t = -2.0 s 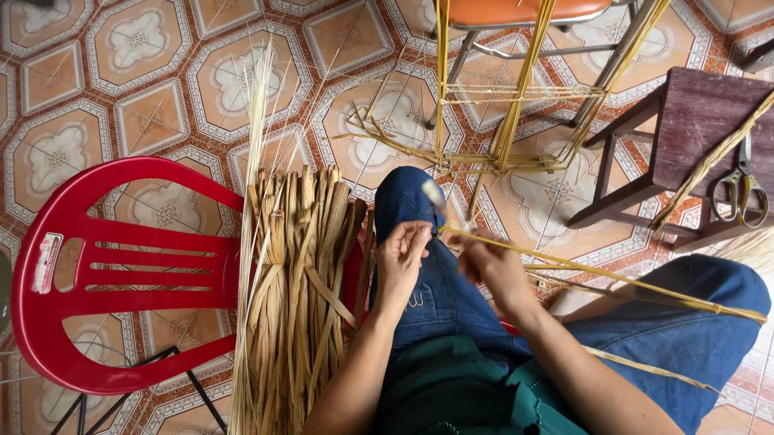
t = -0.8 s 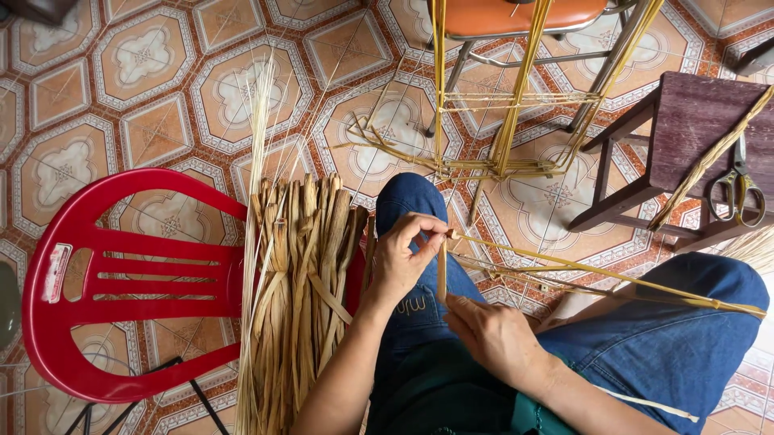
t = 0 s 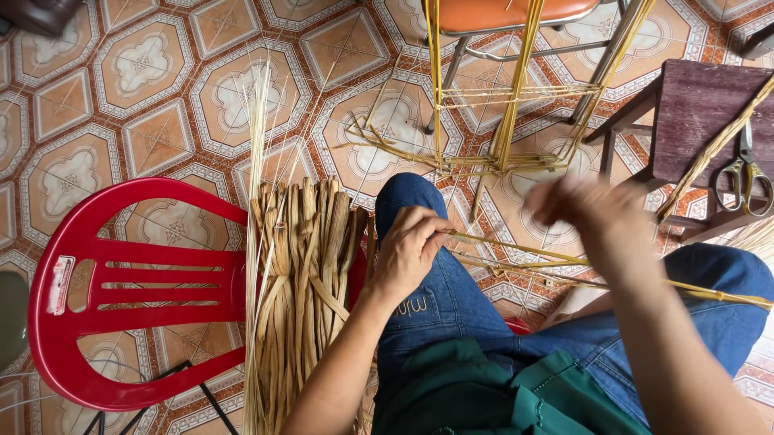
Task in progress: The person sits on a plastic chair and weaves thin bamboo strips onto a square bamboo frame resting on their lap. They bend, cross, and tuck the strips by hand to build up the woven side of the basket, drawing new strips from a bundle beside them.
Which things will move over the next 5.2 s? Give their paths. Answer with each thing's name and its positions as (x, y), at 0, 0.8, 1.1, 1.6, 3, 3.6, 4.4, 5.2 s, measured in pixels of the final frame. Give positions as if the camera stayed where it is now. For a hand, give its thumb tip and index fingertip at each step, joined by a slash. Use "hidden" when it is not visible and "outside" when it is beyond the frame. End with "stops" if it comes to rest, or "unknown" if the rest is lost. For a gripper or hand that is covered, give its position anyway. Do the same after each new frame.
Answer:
yellow square basket frame: (580, 262) (603, 273) (576, 262) (592, 269) (576, 267) (607, 277) stops
flat tan fibre strip: (455, 239) (461, 273) (486, 175) (468, 190) (464, 207) (467, 216) stops
thin pale bamboo strip: hidden hidden hidden hidden (234, 179) (419, 193) (470, 322) (463, 253)
left hand: (449, 234)/(447, 224) (443, 241)/(457, 234) (457, 225)/(460, 231) (461, 226)/(466, 235) (238, 239)/(240, 231) (407, 203)/(411, 193) (395, 229)/(427, 223) (395, 212)/(420, 222)
right hand: (574, 187)/(541, 201) (456, 261)/(448, 273) (587, 145)/(541, 147) (461, 213)/(460, 219) (461, 207)/(464, 218) (539, 189)/(516, 176) (605, 226)/(571, 232) (493, 295)/(494, 296)

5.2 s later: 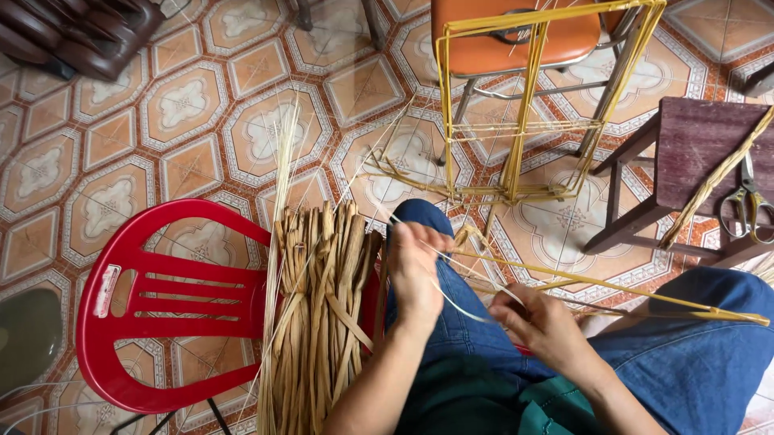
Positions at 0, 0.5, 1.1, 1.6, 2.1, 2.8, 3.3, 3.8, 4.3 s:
yellow square basket frame: (599, 284) (599, 284) (599, 284) (597, 277) (595, 279) (604, 275) (604, 281) (629, 287) (610, 280)
flat tan fibre strip: (468, 234) (468, 234) (483, 165) (568, 174) (611, 184) (513, 215) (476, 276) (537, 253) (510, 219)
thin pale bamboo strip: (466, 268) (523, 182) (570, 227) (486, 257) (543, 253) (466, 252) (477, 257) stops
left hand: (401, 228)/(424, 239) (435, 206)/(453, 201) (478, 200)/(488, 203) (544, 214)/(550, 200) (548, 232)/(563, 217) (463, 255)/(464, 239) (467, 256)/(469, 251) (478, 256)/(478, 250) (481, 245)/(472, 238)
right hand: (495, 310)/(496, 312) (676, 267)/(676, 273) (645, 232)/(657, 229) (481, 246)/(476, 232) (482, 258)/(481, 242) (481, 239)/(481, 242) (481, 297)/(483, 291) (562, 251)/(535, 244) (687, 271)/(646, 260)

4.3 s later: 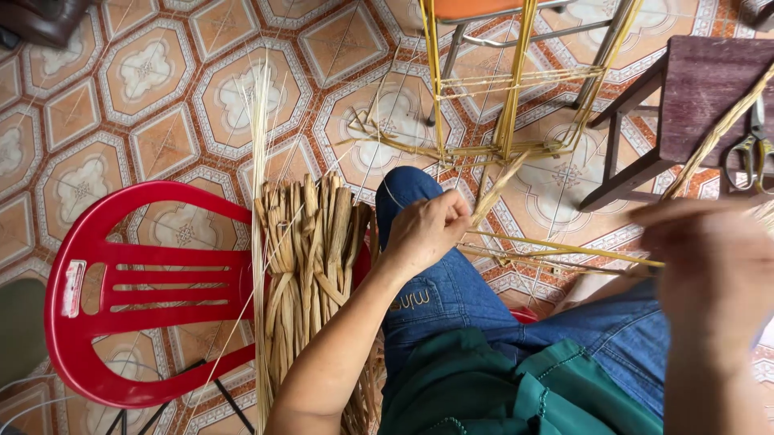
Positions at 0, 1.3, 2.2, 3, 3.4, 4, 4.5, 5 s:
yellow square basket frame: (605, 254) (614, 254) (616, 256) (614, 259) (649, 261) (594, 246) stops
flat tan fibre strip: (498, 187) (492, 257) (506, 244) (555, 303) (520, 175) (503, 164) (502, 175) (504, 175)
thin pale bamboo strip: (469, 232) (472, 214) (466, 181) (442, 183) (444, 176) (439, 175) (469, 220) (469, 220)
left hand: (469, 216)/(460, 209) (474, 187)/(475, 199) (489, 224)/(474, 210) (486, 239)/(470, 219) (484, 221)/(468, 211) (459, 198)/(447, 176) (307, 243)/(291, 237) (258, 258)/(259, 253)
right hand: (685, 235)/(642, 225) (502, 268)/(492, 279) (511, 276)/(511, 244) (513, 257)/(496, 264) (543, 204)/(531, 208) (488, 212)/(498, 215) (493, 208)/(502, 208) (499, 201)/(507, 203)

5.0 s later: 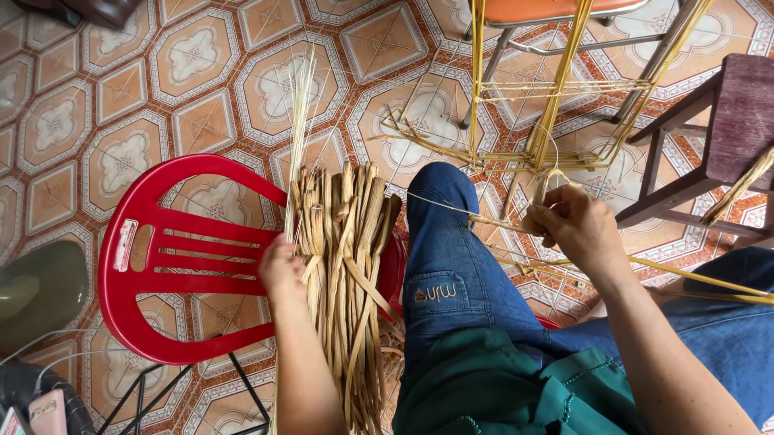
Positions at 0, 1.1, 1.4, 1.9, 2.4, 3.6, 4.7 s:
yellow square basket frame: (635, 261) (665, 280) (676, 273) (630, 258) (671, 267) (650, 265) (640, 269)
flat tan fibre strip: (544, 181) (649, 159) (636, 226) (666, 150) (624, 141) (563, 278) (539, 253)
thin pale bamboo strip: (502, 224) (541, 209) (542, 192) (542, 192) (542, 192) (542, 192) hidden
thin pale bamboo strip: (290, 217) (549, 213) (542, 208) (513, 230) (521, 230) stops
left hand: (288, 240)/(289, 236) (541, 211)/(534, 213) (533, 205)/(527, 206) (516, 232)/(525, 225) (526, 231)/(531, 222) (517, 235)/(537, 230) (533, 228)/(518, 236)
right hand: (535, 208)/(543, 210) (584, 209)/(575, 202) (606, 228)/(600, 224) (605, 169)/(597, 176) (569, 180)/(569, 193) (586, 298)/(570, 300) (532, 255)/(533, 241)

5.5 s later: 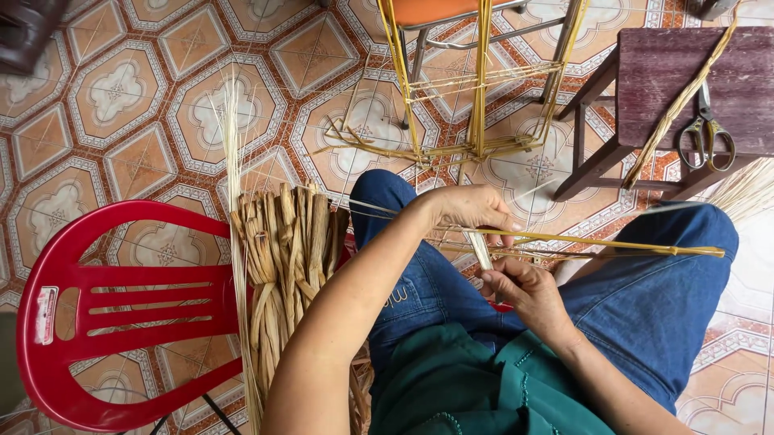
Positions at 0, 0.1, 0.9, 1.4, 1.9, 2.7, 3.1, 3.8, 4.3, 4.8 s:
yellow square basket frame: (574, 239) (573, 239) (562, 241) (570, 243) (568, 242) (606, 250) (592, 243) (592, 248) (524, 245) (513, 248)
flat tan fibre strip: (481, 251) (481, 251) (538, 161) (489, 242) (542, 260) (530, 167) (534, 154) (525, 150) (514, 162) (514, 156)
thin pale bamboo strip: (460, 228) (465, 227) (454, 192) (469, 193) (463, 209) (465, 205) (459, 201) (408, 222) (382, 221) (416, 224)
left hand: (519, 231)/(505, 247) (510, 218)/(501, 233) (488, 223)/(466, 212) (487, 224)/(471, 214) (486, 230)/(472, 220) (492, 226)/(473, 215) (475, 203)/(427, 138) (488, 235)/(480, 234) (478, 244)/(463, 234) (411, 226)/(422, 215)
right hand: (488, 277)/(485, 284) (492, 275)/(488, 284) (602, 192)/(559, 182) (490, 245)/(493, 223) (552, 264)/(539, 269) (499, 219)/(501, 220) (503, 205)/(506, 211) stops

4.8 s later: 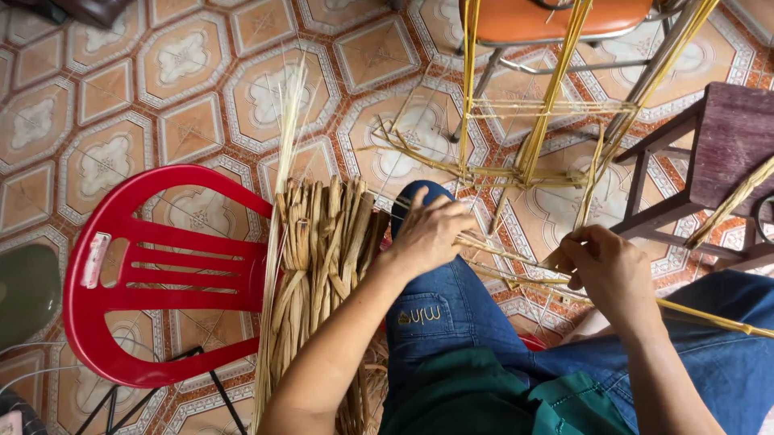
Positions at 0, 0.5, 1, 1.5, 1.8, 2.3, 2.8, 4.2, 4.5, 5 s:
yellow square basket frame: (568, 288) (559, 270) (567, 261) (570, 258) (565, 256) (577, 268) (597, 277) (672, 289) (612, 272) (638, 282)
flat tan fibre strip: (589, 193) (585, 177) (591, 170) (602, 167) (599, 176) (610, 190) (635, 190) (619, 266) (711, 277) (645, 194)
thin pale bamboo strip: (466, 242) (437, 224) (428, 208) hidden hidden hidden hidden hidden hidden hidden
thin pale bamboo strip: hidden hidden hidden hidden (280, 221) (254, 219) (197, 85) (530, 247) (546, 251) (571, 259)
left hand: (460, 243)/(474, 234) (414, 212)/(409, 207) (395, 193)/(402, 176) (322, 150)/(302, 111) (278, 220)/(277, 217) (260, 233)/(261, 226) (216, 100)/(219, 72) (545, 238)/(548, 237) (543, 252)/(550, 250) (554, 264)/(568, 245)
right hand: (569, 245)/(567, 248) (568, 241)/(568, 242) (569, 237)/(572, 239) (575, 235)/(578, 234) (579, 229)/(580, 230) (586, 235)/(589, 235) (591, 237)/(596, 231) (591, 274)/(604, 264) (622, 255)/(638, 251) (600, 221)/(600, 222)

